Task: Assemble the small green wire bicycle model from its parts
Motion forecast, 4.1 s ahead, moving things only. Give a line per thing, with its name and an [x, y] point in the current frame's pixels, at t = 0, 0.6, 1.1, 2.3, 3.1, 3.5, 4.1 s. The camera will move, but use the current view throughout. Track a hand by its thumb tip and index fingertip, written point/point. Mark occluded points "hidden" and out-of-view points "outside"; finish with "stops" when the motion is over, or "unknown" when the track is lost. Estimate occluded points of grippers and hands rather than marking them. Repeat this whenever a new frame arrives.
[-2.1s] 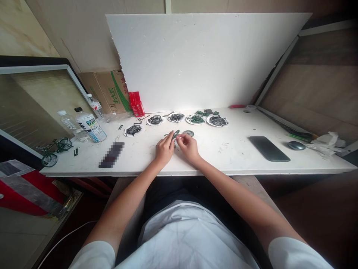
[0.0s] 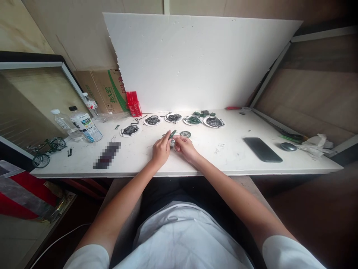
small green wire bicycle frame with one wheel: [172, 136] [172, 138] [172, 138] [172, 138] [170, 137] [162, 135] [162, 134]
left hand: [170, 140]/[172, 130] [168, 141]/[173, 132] [171, 140]/[173, 132] [171, 140]/[173, 132] [169, 139]/[170, 132] [160, 132]/[157, 128] [165, 133]/[164, 132]
right hand: [174, 136]/[175, 142] [174, 138]/[174, 142] [174, 138]/[174, 140] [173, 137]/[173, 140] [175, 135]/[174, 139] [177, 136]/[177, 134] [171, 144]/[171, 135]

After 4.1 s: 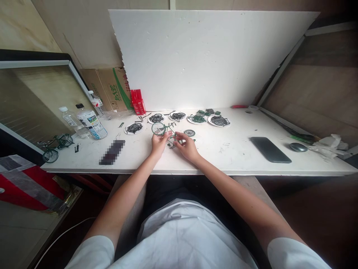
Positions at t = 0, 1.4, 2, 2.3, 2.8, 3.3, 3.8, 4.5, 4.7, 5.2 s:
left hand: [169, 131]/[167, 130] [166, 133]/[165, 129] [174, 137]/[174, 136] [174, 136]/[173, 134] [175, 137]/[175, 136] [174, 137]/[175, 136] [174, 137]/[175, 136] [171, 137]/[172, 133] [173, 139]/[173, 133] [176, 140]/[171, 136]
right hand: [175, 142]/[175, 133] [176, 144]/[173, 144] [183, 134]/[179, 131] [180, 136]/[180, 134] [179, 139]/[177, 135] [180, 139]/[176, 137] [179, 139]/[176, 137] [178, 139]/[175, 136] [177, 140]/[174, 138] [177, 141]/[173, 138]

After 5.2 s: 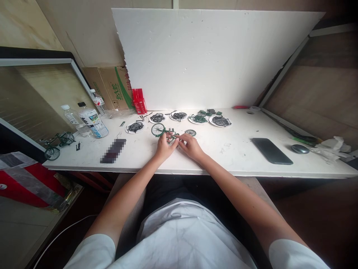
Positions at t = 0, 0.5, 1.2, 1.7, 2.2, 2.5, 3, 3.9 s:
left hand: [177, 139]/[172, 135] [178, 139]/[170, 137] [177, 141]/[170, 138] [178, 141]/[170, 138] [178, 140]/[170, 136] [178, 140]/[171, 137] [180, 142]/[175, 131] [168, 131]/[168, 129]

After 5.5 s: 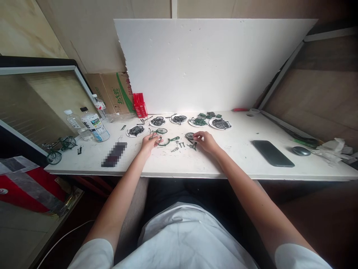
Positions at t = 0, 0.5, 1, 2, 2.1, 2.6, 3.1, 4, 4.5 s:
right hand: [194, 137]/[193, 137] [191, 139]/[192, 140] [193, 137]/[193, 134] [196, 137]/[194, 137] [199, 138]/[195, 136] [200, 145]/[193, 146] [198, 144]/[194, 148] [189, 147]/[192, 147] [188, 146]/[191, 147]

